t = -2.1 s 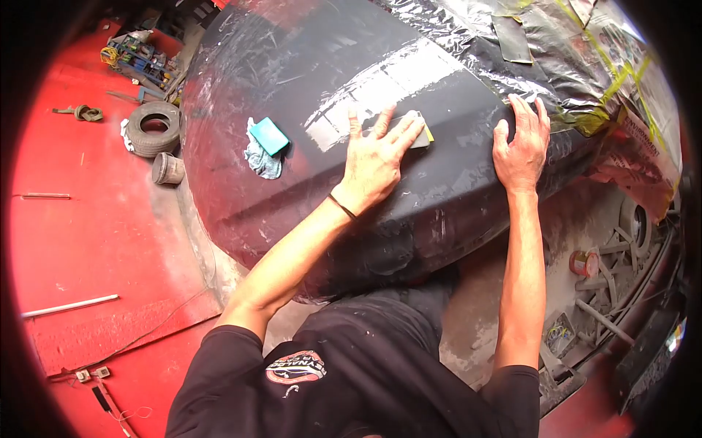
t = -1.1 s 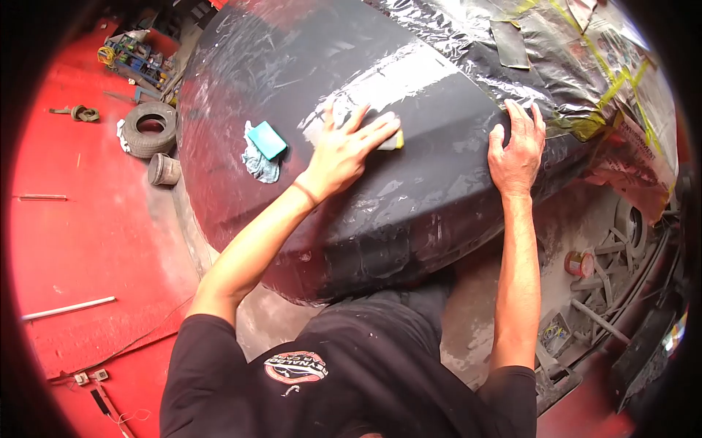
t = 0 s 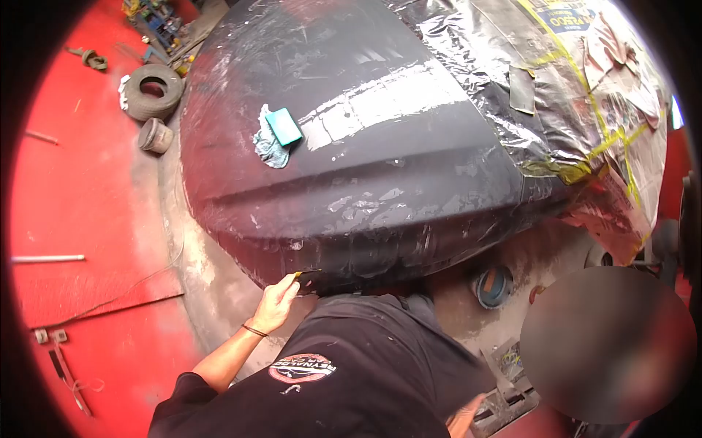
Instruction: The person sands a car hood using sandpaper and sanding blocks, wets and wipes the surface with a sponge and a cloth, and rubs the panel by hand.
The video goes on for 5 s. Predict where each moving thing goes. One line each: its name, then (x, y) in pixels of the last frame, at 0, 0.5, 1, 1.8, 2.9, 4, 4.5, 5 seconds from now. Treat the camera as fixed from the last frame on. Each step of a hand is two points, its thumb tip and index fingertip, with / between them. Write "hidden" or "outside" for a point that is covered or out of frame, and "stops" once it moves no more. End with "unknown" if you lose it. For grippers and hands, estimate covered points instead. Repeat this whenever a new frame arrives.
yellow-backed grey sandpaper: (304, 280) (319, 348) hidden hidden (504, 172) (543, 151) stops
teal sponge block with dark face: (283, 126) (283, 126) (283, 126) (283, 126) (283, 126) (350, 57) (361, 44) (370, 32)
left hand: (297, 285)/(303, 273) (315, 351)/(317, 347) (373, 404)/(370, 399) (377, 360)/(373, 357) (424, 153)/(407, 141) (350, 59)/(350, 50) (371, 91)/(373, 79) (366, 34)/(369, 29)
right hand: (451, 338)/(446, 337) (508, 349)/(483, 350) (573, 354)/(548, 371) (600, 327)/(576, 352) (505, 176)/(482, 166) (545, 149)/(530, 141) stops

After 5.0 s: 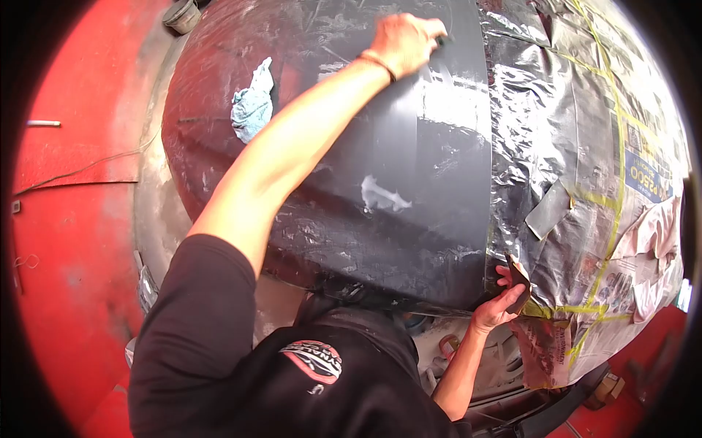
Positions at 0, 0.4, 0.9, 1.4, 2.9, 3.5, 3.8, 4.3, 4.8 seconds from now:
yellow-backed grey sandpaper: (519, 285) (517, 287) (518, 289) (526, 279) (455, 138) (467, 152) (473, 153) (476, 143) (475, 145)
teal sponge block with dark face: (441, 41) (462, 57) (487, 79) (461, 278) (439, 276) stops
light blue cloth: (252, 107) (252, 107) (252, 107) (252, 107) (256, 97) (286, 90) (495, 120) (519, 105) (270, 100)
left hand: (434, 40)/(442, 36) (430, 221)/(444, 213) (487, 86)/(494, 78) (449, 288)/(467, 277) (266, 109)/(236, 87) (306, 92)/(292, 81) (499, 133)/(499, 115) (524, 120)/(519, 99) (278, 101)/(256, 86)
right hand: (521, 286)/(516, 264) (521, 288)/(514, 264) (522, 288)/(516, 266) (532, 281)/(532, 258) (455, 162)/(461, 125) (460, 175)/(475, 140) (460, 168)/(479, 136) (469, 156)/(482, 123) (474, 170)/(483, 135)

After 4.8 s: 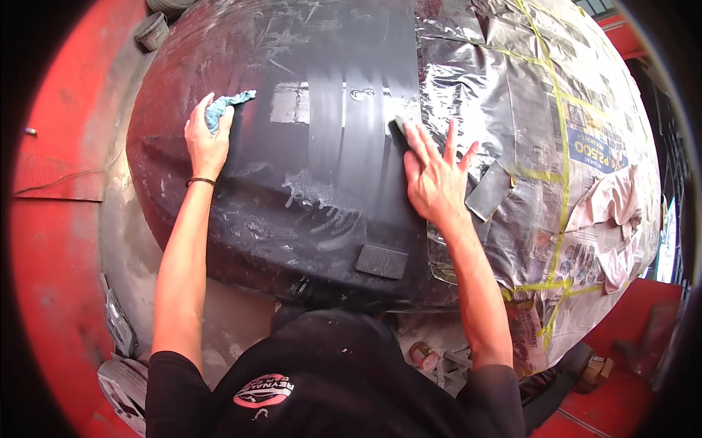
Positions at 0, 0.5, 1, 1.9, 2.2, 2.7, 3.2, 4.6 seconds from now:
yellow-backed grey sandpaper: (405, 135) (394, 105) (394, 109) (405, 119) (403, 118) (410, 137) (405, 155) (397, 119)
right hand: (406, 158)/(412, 125) (394, 127)/(399, 96) (384, 129)/(392, 98) (388, 144)/(411, 116) (390, 136)/(412, 109) (394, 158)/(415, 127) (392, 182)/(413, 147) (390, 144)/(401, 113)

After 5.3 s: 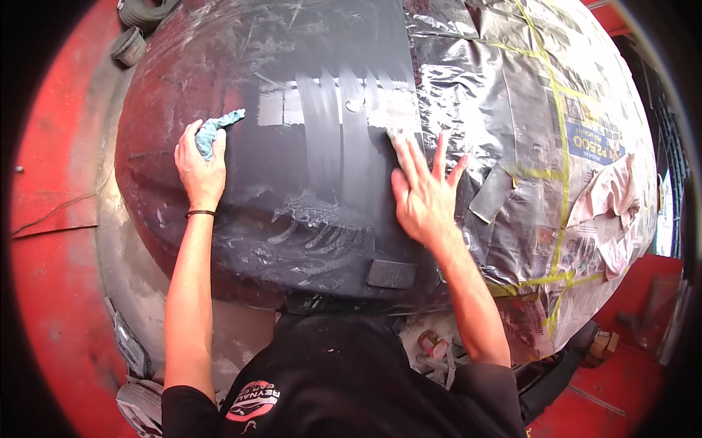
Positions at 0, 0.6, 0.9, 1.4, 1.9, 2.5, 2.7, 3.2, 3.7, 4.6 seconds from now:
yellow-backed grey sandpaper: (400, 149) (374, 126) (376, 115) (389, 100) (387, 89) (404, 144) (395, 101) (415, 158) (412, 160) (406, 148)
right hand: (397, 175)/(399, 139) (368, 155)/(374, 119) (372, 137)/(380, 103) (391, 119)/(395, 87) (384, 112)/(389, 81) (410, 169)/(412, 132) (402, 122)/(399, 91) (428, 181)/(418, 144) (423, 185)/(418, 149) (396, 175)/(411, 140)

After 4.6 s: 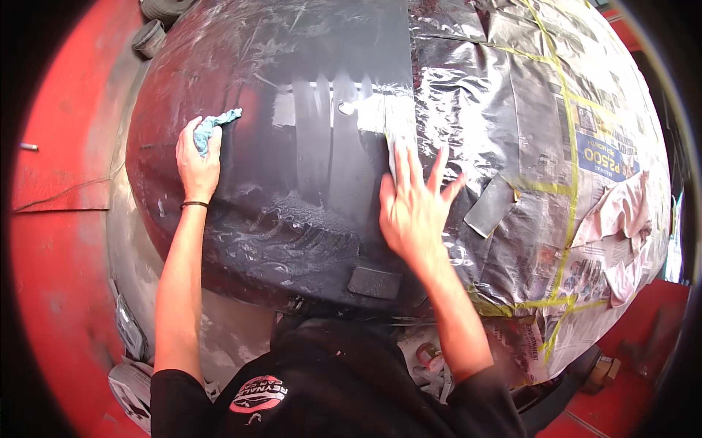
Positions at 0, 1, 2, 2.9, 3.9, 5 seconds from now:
yellow-backed grey sandpaper: (397, 153) (397, 143) (368, 220) (400, 155) (339, 179) (326, 217)
light blue cloth: (208, 129) (210, 128) (206, 141) (206, 141) (206, 141) (223, 124)
left hand: (216, 129)/(199, 118) (217, 129)/(200, 118) (369, 206)/(385, 209) (379, 156)/(410, 152) (321, 185)/(353, 173) (228, 131)/(215, 122)
right hand: (385, 181)/(403, 145) (379, 160)/(405, 127) (342, 264)/(379, 220) (447, 283)/(466, 267) (446, 283)/(462, 264) (328, 233)/(326, 190)

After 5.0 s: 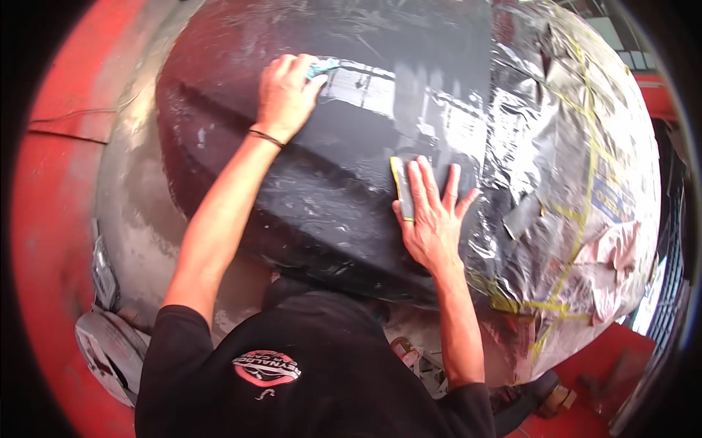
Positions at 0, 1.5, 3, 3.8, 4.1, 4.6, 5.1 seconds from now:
yellow-backed grey sandpaper: (404, 188) (411, 113) (400, 113) (395, 132) (391, 124) (439, 134) (408, 139)
light blue cloth: (319, 69) (300, 70) stops
left hand: (324, 78)/(315, 63) (310, 80)/(295, 58) stops
right hand: (399, 204)/(413, 164) (398, 131)/(412, 102) (405, 138)/(402, 104) (386, 152)/(401, 117) (382, 150)/(392, 117) (424, 147)/(443, 121) (408, 160)/(417, 127)

